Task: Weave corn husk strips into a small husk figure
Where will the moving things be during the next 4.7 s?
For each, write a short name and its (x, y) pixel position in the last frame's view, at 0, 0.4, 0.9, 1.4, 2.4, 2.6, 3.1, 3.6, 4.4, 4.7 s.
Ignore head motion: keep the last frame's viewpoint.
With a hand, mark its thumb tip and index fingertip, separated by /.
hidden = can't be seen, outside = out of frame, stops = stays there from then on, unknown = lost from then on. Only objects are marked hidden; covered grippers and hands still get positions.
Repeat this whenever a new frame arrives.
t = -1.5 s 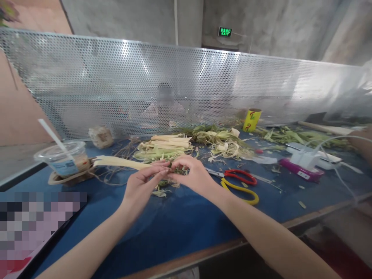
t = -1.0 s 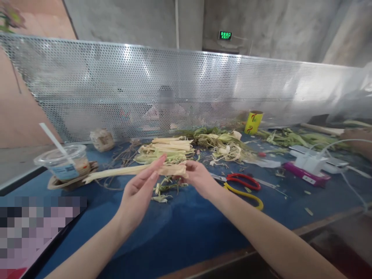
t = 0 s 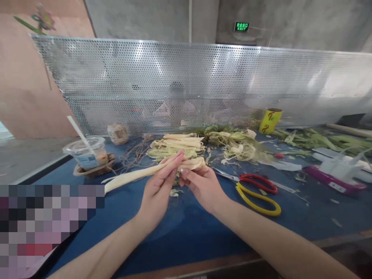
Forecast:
pale corn husk figure bundle: (161, 168) (161, 167) (162, 168) (160, 169) (182, 163) (174, 182) (196, 163) (189, 162) (183, 161) (163, 206)
right hand: (182, 170)/(181, 164) (179, 173)/(179, 167) (181, 172)/(179, 160) (182, 169)/(182, 176) (198, 151)/(197, 162) (190, 159)/(193, 172) (188, 162)/(197, 177) (186, 166)/(188, 176) (187, 173)/(182, 173) (188, 176)/(184, 174)

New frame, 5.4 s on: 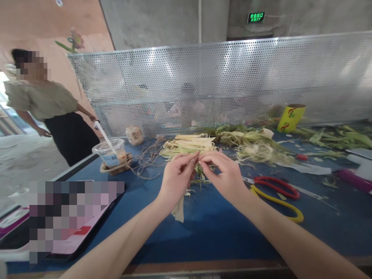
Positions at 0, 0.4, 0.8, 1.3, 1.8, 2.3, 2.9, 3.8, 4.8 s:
pale corn husk figure bundle: (181, 203) (183, 199) (184, 199) (183, 199) (178, 201) (174, 201) (181, 197) (183, 190) (186, 196)
left hand: (198, 159)/(202, 155) (197, 159)/(195, 159) (198, 160)/(196, 160) (197, 161)/(198, 159) (202, 168)/(201, 150) (201, 168)/(201, 168) (199, 165)/(197, 164) (201, 164)/(199, 167) (200, 162)/(197, 151)
right hand: (204, 163)/(200, 167) (201, 164)/(201, 166) (201, 164)/(203, 164) (200, 162)/(213, 148) (204, 165)/(214, 152) (203, 172)/(205, 161) (202, 161)/(195, 162) (198, 166)/(198, 170) (203, 162)/(198, 160)

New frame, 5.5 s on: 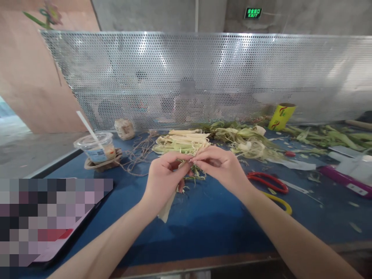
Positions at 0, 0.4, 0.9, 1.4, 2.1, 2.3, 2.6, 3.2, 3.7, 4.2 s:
pale corn husk figure bundle: (170, 203) (172, 207) (197, 165) (181, 200) (185, 186) (189, 178) (195, 167) (194, 166) (197, 162) (195, 160)
left hand: (193, 163)/(193, 161) (193, 164)/(191, 152) (194, 165)/(194, 152) (194, 161)/(202, 154) (199, 162)/(200, 163) (198, 161)/(196, 166) (194, 160)/(193, 165) (192, 158)/(191, 158) (194, 166)/(189, 149) (194, 163)/(183, 150)
right hand: (197, 163)/(193, 163) (196, 164)/(194, 160) (201, 161)/(194, 156) (204, 168)/(198, 170) (202, 179)/(198, 178) (203, 180)/(197, 178) (205, 175)/(197, 173) (204, 167)/(201, 168) (202, 167)/(193, 160) (201, 165)/(196, 163)

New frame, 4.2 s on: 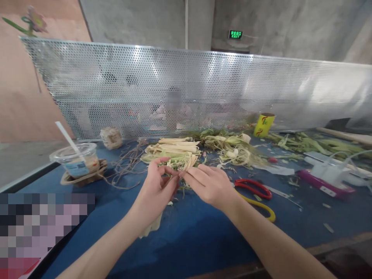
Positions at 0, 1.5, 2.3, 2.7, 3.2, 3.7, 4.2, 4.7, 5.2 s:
pale corn husk figure bundle: (181, 172) (166, 193) (166, 205) (167, 202) (172, 188) (183, 179) (183, 179) (179, 179) (180, 180)
left hand: (181, 176)/(170, 162) (179, 169)/(177, 181) (180, 174)/(174, 186) (178, 174)/(173, 184) (180, 173)/(181, 170) (183, 178)/(173, 168) stops
right hand: (188, 178)/(183, 175) (184, 185)/(175, 178) (185, 192)/(180, 189) (184, 191)/(183, 191) (189, 172)/(189, 169) (186, 171)/(190, 179) (188, 170)/(193, 177) (184, 177)/(185, 180) (188, 177)/(189, 176)

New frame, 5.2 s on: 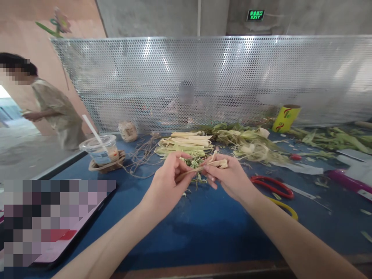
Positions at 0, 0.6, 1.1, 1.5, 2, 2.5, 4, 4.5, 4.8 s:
pale corn husk figure bundle: (195, 170) (192, 168) (182, 197) (187, 192) (188, 192) (185, 203) (195, 199) (203, 216) (199, 220)
left hand: (193, 172)/(190, 160) (194, 171)/(191, 164) (198, 173)/(198, 172) (195, 162)/(198, 177) (193, 161)/(195, 178) (199, 164)/(198, 180) (191, 172)/(197, 169) (202, 188)/(208, 184) (201, 192)/(198, 145)
right hand: (203, 167)/(204, 167) (204, 166)/(202, 162) (196, 172)/(200, 175) (199, 170)/(200, 178) (202, 172)/(203, 183) (199, 173)/(197, 169) (198, 172)/(201, 172) (200, 186)/(201, 186) (200, 190)/(199, 189)

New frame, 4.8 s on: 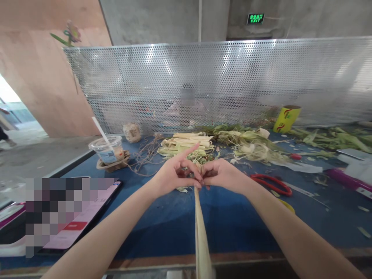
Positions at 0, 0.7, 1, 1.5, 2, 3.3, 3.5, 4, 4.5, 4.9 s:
pale corn husk figure bundle: (198, 211) (202, 211) (199, 206) (197, 207) (198, 201) (200, 204) (199, 198) (194, 200) (193, 199) (196, 197)
left hand: (200, 186)/(198, 143) (203, 196)/(191, 141) (198, 184)/(184, 136) (196, 182)/(198, 151) (195, 174)/(191, 140) (195, 175)/(197, 166) (192, 170)/(193, 160) (192, 170)/(188, 144) (190, 170)/(192, 147) (191, 170)/(197, 163)
right hand: (200, 185)/(198, 184) (200, 196)/(198, 194) (200, 191)/(198, 188) (195, 181)/(197, 184) (196, 172)/(197, 176) (197, 171)/(199, 175) (198, 166)/(199, 170) (196, 169)/(197, 172) (196, 171)/(195, 174) (197, 169)/(196, 168)

